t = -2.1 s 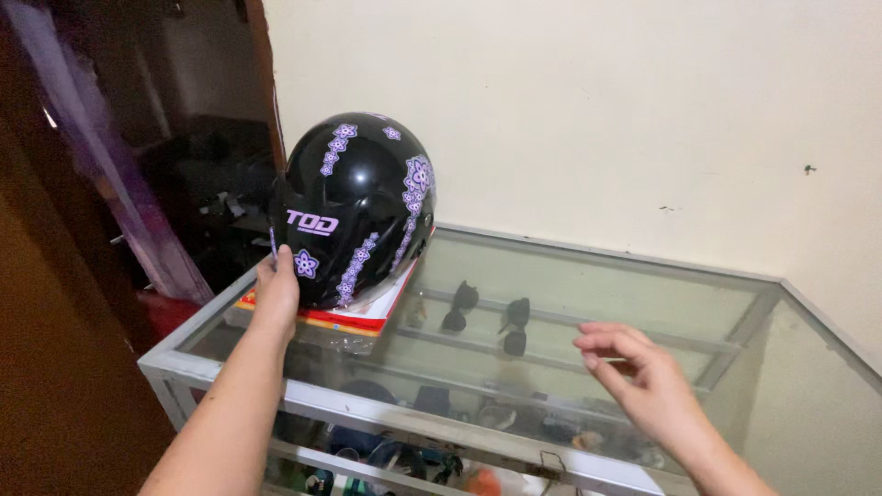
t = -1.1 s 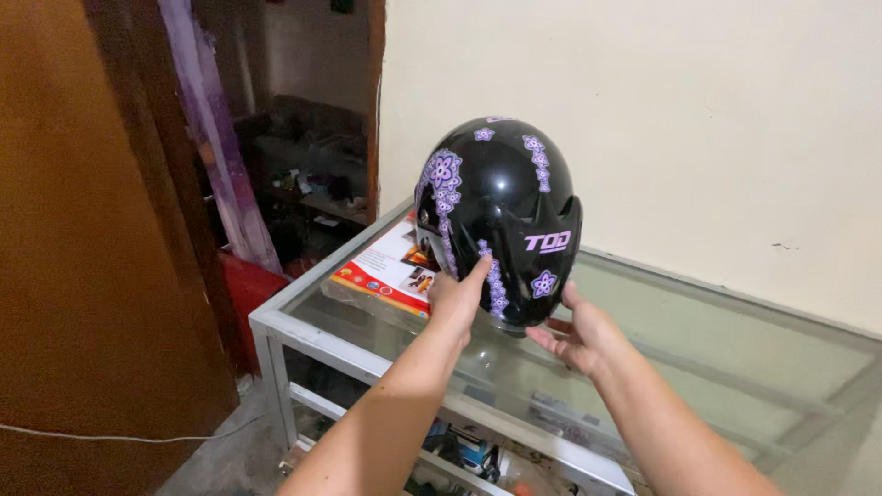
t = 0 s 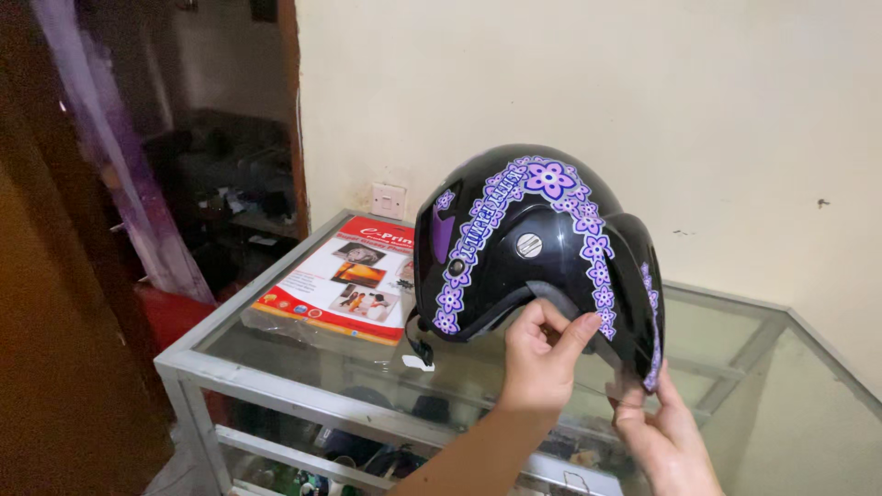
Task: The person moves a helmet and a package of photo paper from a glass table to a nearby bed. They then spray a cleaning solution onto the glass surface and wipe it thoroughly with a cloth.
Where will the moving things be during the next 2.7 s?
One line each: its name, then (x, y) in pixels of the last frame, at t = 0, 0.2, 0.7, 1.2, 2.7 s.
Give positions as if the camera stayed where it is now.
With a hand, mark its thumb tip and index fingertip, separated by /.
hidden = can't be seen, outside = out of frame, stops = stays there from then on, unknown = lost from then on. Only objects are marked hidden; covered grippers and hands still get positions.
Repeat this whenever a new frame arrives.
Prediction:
black helmet with purple flowers: (535, 248) (575, 260) (754, 307) (781, 327) hidden
left hand: (594, 319)/(567, 336) (629, 331)/(603, 350) (775, 366)/(745, 385) (727, 347)/(714, 370) outside
right hand: (657, 360)/(629, 364) (744, 372)/(712, 367) outside outside unknown

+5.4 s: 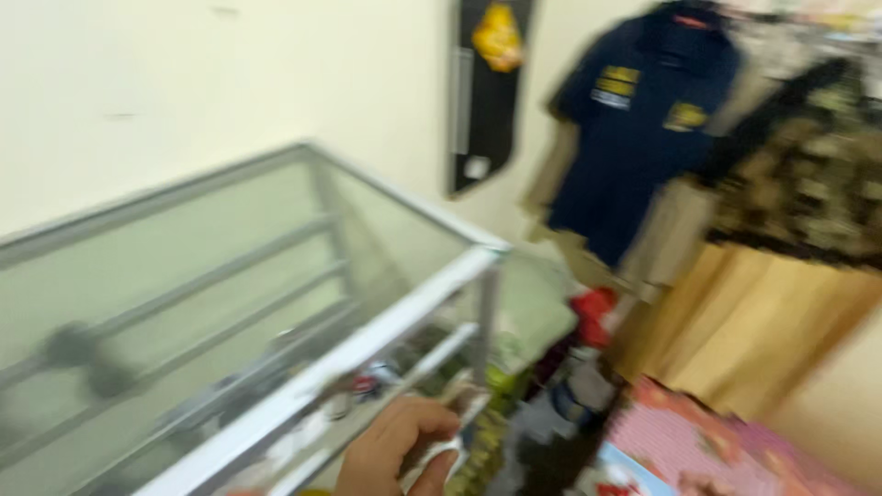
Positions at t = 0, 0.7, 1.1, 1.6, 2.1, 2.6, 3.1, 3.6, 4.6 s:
red and white photo paper package: hidden outside outside outside outside (77, 476) (205, 407) (577, 286) outside
left hand: (441, 454)/(440, 427) outside outside outside (3, 449)/(19, 440) outside/(287, 485) outside/(336, 491) (363, 452)/(354, 427) outside
right hand: (683, 458)/(678, 442) (334, 335)/(320, 333) (249, 408)/(228, 410) (167, 470)/(162, 444) outside (316, 414)/(290, 444) (367, 412)/(359, 382) (674, 409)/(668, 369) outside

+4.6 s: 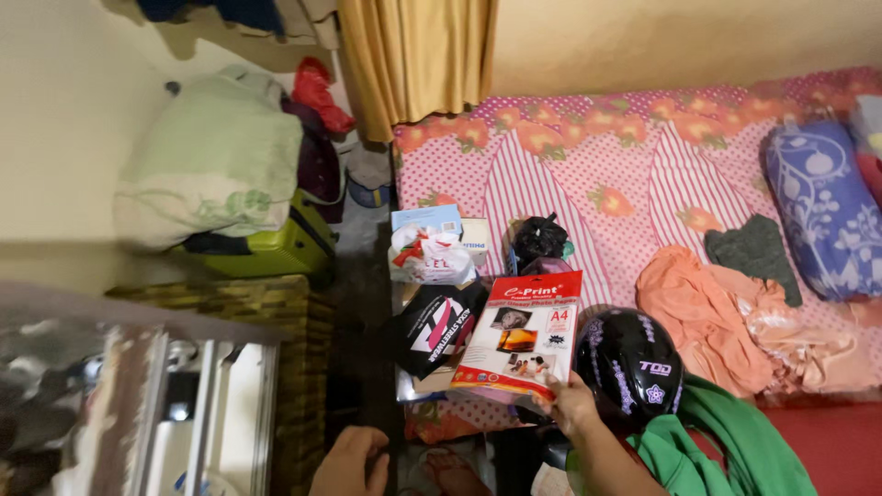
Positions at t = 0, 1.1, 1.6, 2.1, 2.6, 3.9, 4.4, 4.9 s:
red and white photo paper package: (520, 338) (516, 310) (516, 310) (516, 310) (516, 310) (516, 310) (516, 310) hidden
green spray bottle: hidden (612, 491) (607, 462) (577, 437) (496, 453) (468, 405) outside hidden
beige and orange checked cloth: (551, 482) (551, 482) (551, 482) (551, 482) outside (523, 368) (307, 350) outside
left hand: (381, 456)/(381, 438) (462, 450)/(461, 437) (547, 467)/(547, 450) (556, 482)/(559, 424) (503, 469)/(500, 445) (494, 419)/(491, 399) (270, 485)/(264, 451) outside
right hand: (548, 372)/(546, 365) (661, 493)/(663, 484) outside/(629, 478) (577, 466)/(584, 447) outside (533, 383)/(526, 333) (344, 323)/(320, 282) outside

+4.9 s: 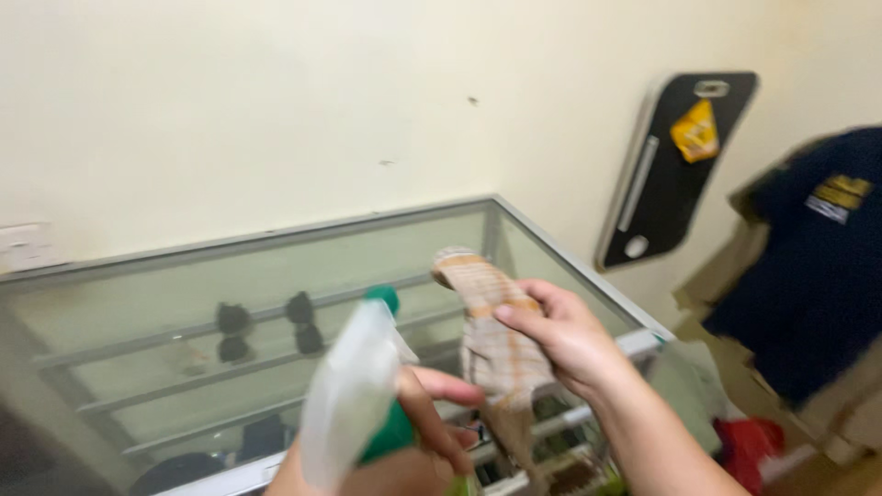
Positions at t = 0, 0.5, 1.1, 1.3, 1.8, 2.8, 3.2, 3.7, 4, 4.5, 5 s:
green spray bottle: (379, 427) (351, 380) (455, 349) (478, 352) (463, 372) (168, 422) (210, 434) (391, 366) (476, 349) (575, 380) (570, 494)
beige and orange checked cloth: (499, 344) (395, 320) (407, 315) (429, 315) (379, 433) outside outside outside outside outside outside
left hand: (443, 456)/(438, 430) (391, 319)/(372, 292) (425, 370)/(411, 319) (460, 379)/(457, 325) (383, 393)/(374, 362) outside/(64, 491) outside/(71, 490) (124, 485)/(95, 476) (151, 468)/(126, 454) (188, 444)/(161, 434) (218, 427)/(192, 422)
right hand: (501, 314)/(497, 294) (365, 391)/(361, 311) (459, 261)/(457, 230) (473, 254)/(472, 242) (402, 270)/(414, 276) (63, 318)/(104, 315) (139, 335)/(180, 336) (359, 251)/(380, 260) (451, 230)/(467, 262) (546, 250)/(556, 261) (551, 334)/(568, 344)

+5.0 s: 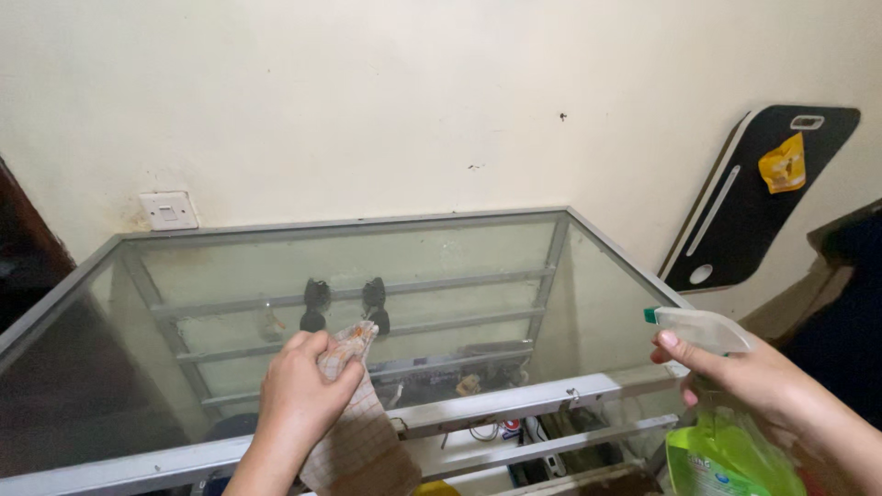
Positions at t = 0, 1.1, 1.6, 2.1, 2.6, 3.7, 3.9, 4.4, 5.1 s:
green spray bottle: (724, 434) (659, 462) (627, 444) (631, 444) (631, 444) hidden hidden hidden hidden
beige and orange checked cloth: (356, 427) (427, 409) (429, 408) (426, 411) (447, 362) (475, 314) (466, 312) (478, 324) (429, 330)
left hand: (356, 363)/(332, 356) (434, 352)/(416, 342) (433, 359)/(415, 347) (432, 359)/(416, 348) (424, 282)/(450, 281) (471, 319)/(440, 234) (435, 259)/(445, 229) (373, 269)/(362, 245) (296, 320)/(281, 298)
right hand: (654, 330)/(662, 344) (658, 436)/(706, 431) (626, 427)/(674, 426) (639, 451)/(705, 435) (526, 387)/(525, 374) (476, 238)/(470, 227) (465, 242)/(464, 209) (464, 262)/(482, 230) (419, 297)/(423, 266)

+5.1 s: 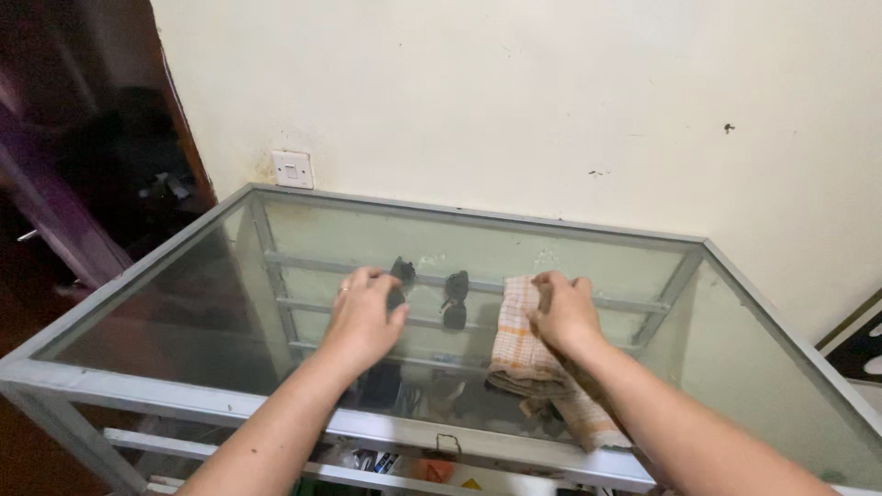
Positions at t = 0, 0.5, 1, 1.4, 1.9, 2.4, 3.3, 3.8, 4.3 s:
beige and orange checked cloth: (535, 351) (536, 316) (555, 268) (561, 263) (496, 358) (468, 339) (426, 286) (235, 294) (425, 229)
left hand: (405, 309)/(396, 283) (531, 254)/(535, 246) (551, 288)/(562, 275) (560, 309)/(568, 290) (448, 322)/(446, 284) (244, 282)/(224, 256) (185, 296)/(148, 274) (178, 297)/(138, 272) (181, 303)/(149, 269)
right hand: (531, 313)/(541, 280) (551, 274)/(576, 200) (570, 201)/(582, 183) (583, 166)/(588, 143) (557, 380)/(529, 348) (457, 326)/(487, 290) (415, 277)/(420, 250) (242, 297)/(242, 262) (410, 223)/(434, 208)

